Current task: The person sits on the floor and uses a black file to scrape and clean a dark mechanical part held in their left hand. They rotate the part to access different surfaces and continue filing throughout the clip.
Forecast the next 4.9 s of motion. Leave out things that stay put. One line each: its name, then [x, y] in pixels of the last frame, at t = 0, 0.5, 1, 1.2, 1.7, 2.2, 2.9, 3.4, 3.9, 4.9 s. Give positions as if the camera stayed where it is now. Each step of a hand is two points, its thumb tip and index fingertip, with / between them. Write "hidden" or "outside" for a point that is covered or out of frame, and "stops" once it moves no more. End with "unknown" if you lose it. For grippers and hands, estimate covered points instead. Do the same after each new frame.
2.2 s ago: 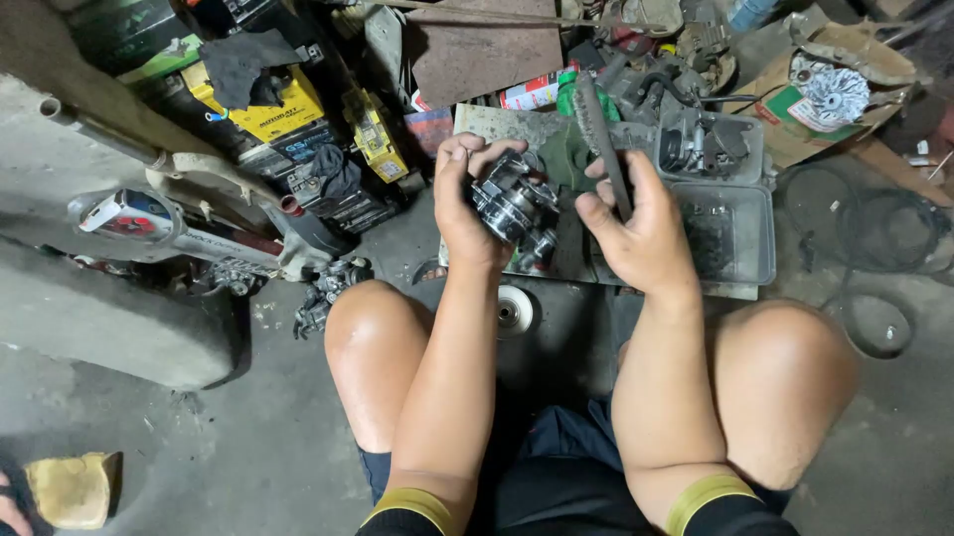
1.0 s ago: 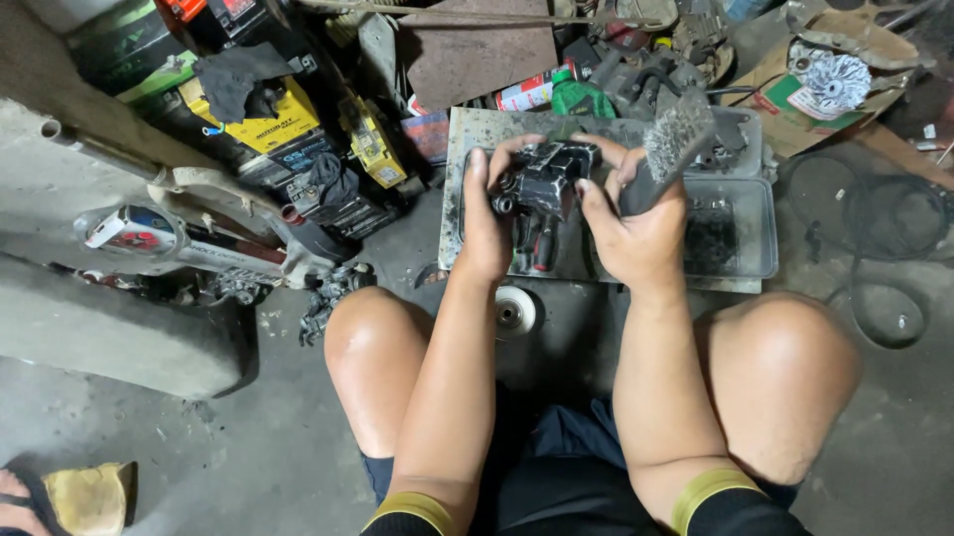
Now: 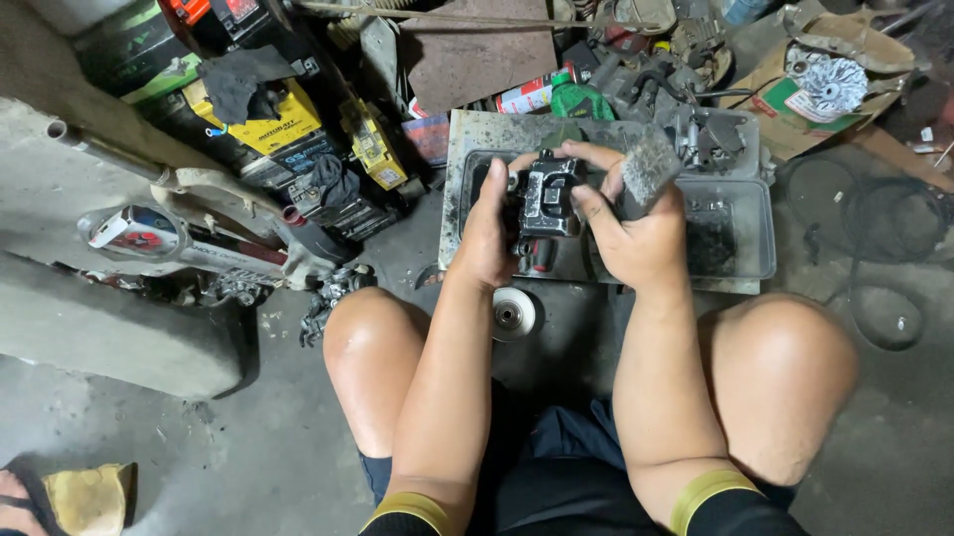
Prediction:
black metal brake caliper: [547, 197] [499, 167] [484, 163] [494, 169] [482, 171] [500, 164] [497, 171] [498, 187] [502, 178] [487, 167]
flat black wire brush (file): [644, 179] [612, 145] [545, 178] [541, 173] [536, 179] [569, 150] [560, 173] [550, 174] [534, 159] [516, 183]
left hand: [496, 161]/[541, 149] [446, 147]/[471, 116] [437, 159]/[461, 116] [459, 158]/[476, 115] [506, 172]/[473, 124] [535, 177]/[490, 141] [545, 193]/[504, 140] [449, 208]/[470, 107] [459, 161]/[488, 154] [441, 143]/[482, 138]
right hand: [571, 180]/[606, 203] [577, 184]/[597, 179] [558, 196]/[569, 186] [549, 195]/[566, 188] [539, 203]/[558, 206] [568, 170]/[587, 188] [566, 192]/[580, 195] [527, 223]/[555, 195] [496, 211]/[533, 190] [531, 209]/[525, 202]

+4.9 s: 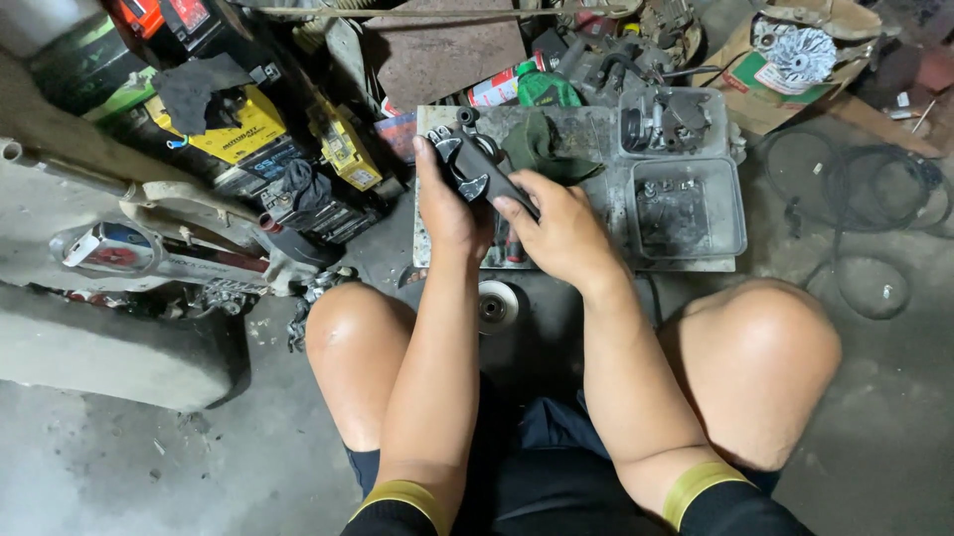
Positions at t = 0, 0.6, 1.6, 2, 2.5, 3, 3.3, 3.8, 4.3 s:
black metal brake caliper: [464, 164] [485, 163] [488, 162] [481, 162] [472, 167] [461, 169] stops
flat black wire brush (file): [492, 179] [502, 180] [512, 179] [504, 182] [489, 173] [482, 188] [480, 181] [485, 192] [482, 191]
left hand: [415, 142]/[457, 135] [444, 133]/[472, 142] [452, 133]/[471, 135] [443, 139]/[465, 140] [435, 140]/[445, 136] [422, 145]/[443, 141] [422, 143]/[437, 139] [425, 151]/[452, 152] [417, 151]/[439, 149]
right hand: [508, 204]/[502, 197] [513, 194]/[514, 188] [532, 194]/[528, 201] [528, 200]/[524, 207] [506, 188]/[501, 191] [502, 198]/[499, 202] [496, 192]/[497, 189] [506, 206]/[509, 203] [499, 205]/[503, 204]

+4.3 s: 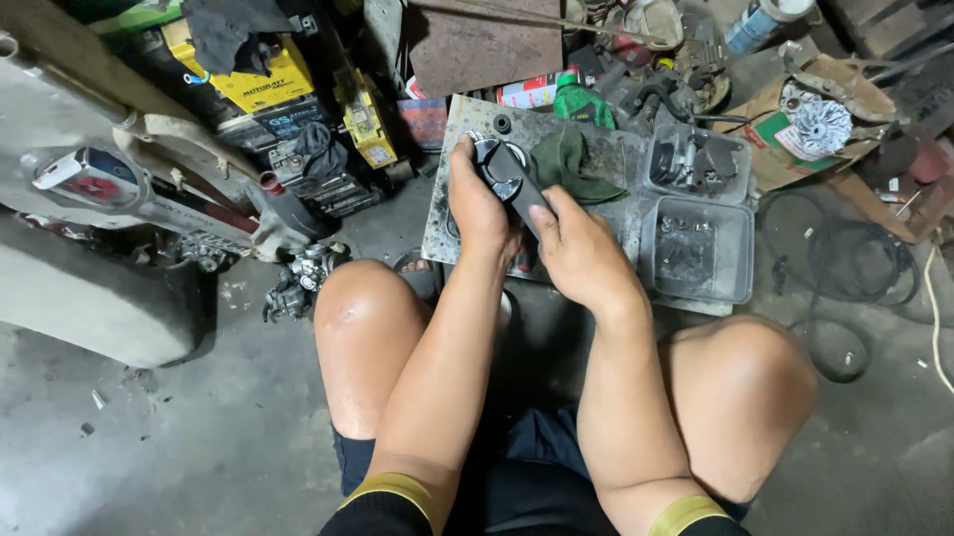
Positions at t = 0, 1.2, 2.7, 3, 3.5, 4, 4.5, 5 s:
black metal brake caliper: [499, 164] [511, 173] [509, 187] [525, 191] [539, 200] [518, 178] stops
flat black wire brush (file): [522, 189] [521, 173] [532, 179] [540, 170] [552, 171] [568, 164] [549, 178] [543, 177]
left hand: [463, 135]/[481, 138] [468, 133]/[493, 132] [477, 144]/[509, 149] [499, 147]/[511, 141] [505, 155]/[542, 185] [465, 141]/[520, 155] [470, 146]/[517, 167] [465, 139]/[510, 149]
right hand: [540, 206]/[537, 205] [544, 196]/[532, 230] [564, 199]/[543, 250] [574, 191]/[556, 238] [587, 191]/[567, 247] [591, 190]/[584, 187] [552, 210]/[565, 191] [549, 215]/[557, 196]

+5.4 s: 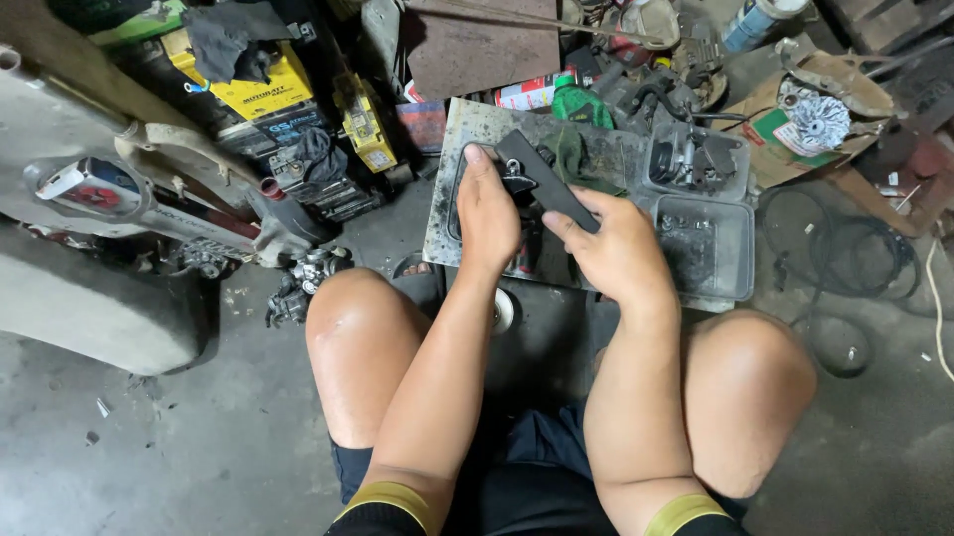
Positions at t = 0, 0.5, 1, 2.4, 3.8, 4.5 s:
black metal brake caliper: [517, 180] [514, 181] [520, 184] [505, 178] [494, 177] [489, 175]
left hand: [471, 146]/[507, 153] [466, 150]/[501, 151] [474, 148]/[500, 154] [460, 147]/[501, 157] [440, 134]/[473, 136] [438, 144]/[440, 142]
right hand: [552, 219]/[561, 196] [553, 217]/[560, 190] [554, 216]/[562, 195] [543, 205]/[557, 186] [558, 226]/[562, 201] [537, 225]/[538, 195]

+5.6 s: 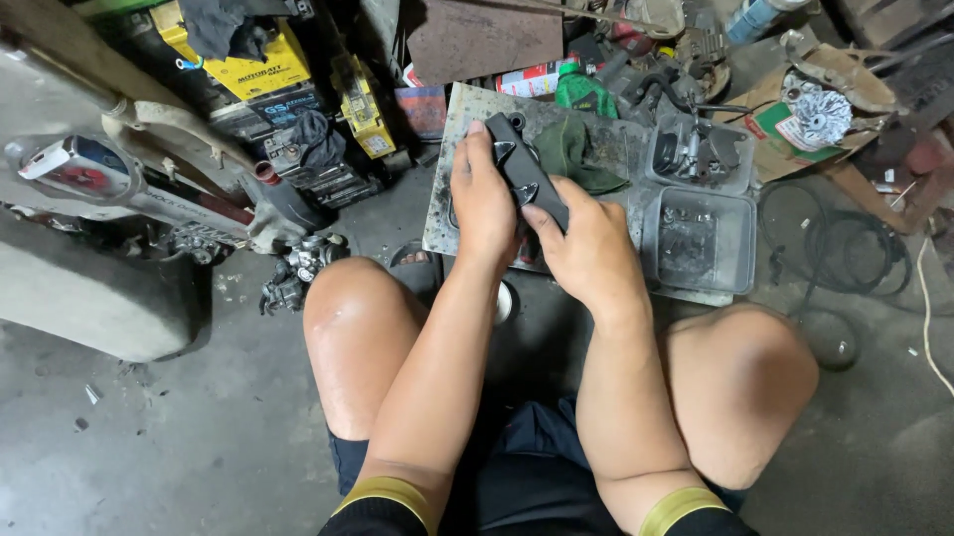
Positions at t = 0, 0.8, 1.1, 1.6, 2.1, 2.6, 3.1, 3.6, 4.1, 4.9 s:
black metal brake caliper: [514, 164] [507, 156] [510, 159] [495, 157] [483, 148] [480, 150] [490, 154] [490, 151] [486, 149] [497, 150]
flat black wire brush (file): [528, 173] [530, 180] [520, 168] [526, 186] [553, 209] [533, 174] [545, 171] [522, 180] [527, 188] [528, 188]
left hand: [487, 115]/[481, 126] [466, 109]/[475, 108] [478, 127]/[490, 125] [453, 115]/[464, 117] [427, 109]/[452, 111] [427, 120]/[469, 119] [440, 120]/[479, 124] [432, 133]/[477, 123] [410, 125]/[460, 117] [430, 131]/[469, 120]
right hand: [532, 210]/[539, 186] [531, 213]/[538, 190] [526, 206]/[532, 187] [534, 219]/[540, 198] [570, 243]/[577, 225] [558, 199]/[543, 204] [569, 198]/[559, 200] [563, 199]/[543, 190] [551, 221]/[554, 258] [549, 212]/[553, 257]

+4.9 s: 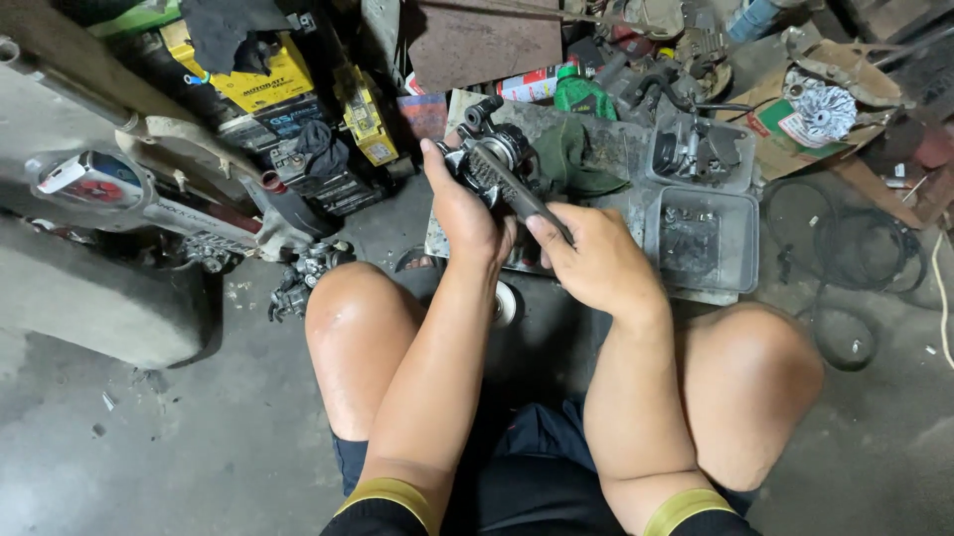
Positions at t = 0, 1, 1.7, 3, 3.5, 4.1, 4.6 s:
flat black wire brush (file): [519, 192] [518, 184] [554, 185] [533, 185] [575, 146] [559, 151] [546, 159]
left hand: [421, 140]/[460, 127] [434, 132]/[474, 123] [454, 126]/[485, 119] [452, 118]/[462, 120] [420, 131]/[457, 124] [426, 131]/[479, 126] [433, 131]/[467, 125]
right hand: [541, 215]/[546, 259] [547, 218]/[551, 255] [570, 210]/[580, 267] [560, 193]/[559, 267] [582, 187]/[587, 178] [589, 179]/[570, 178] [579, 186]/[570, 184]

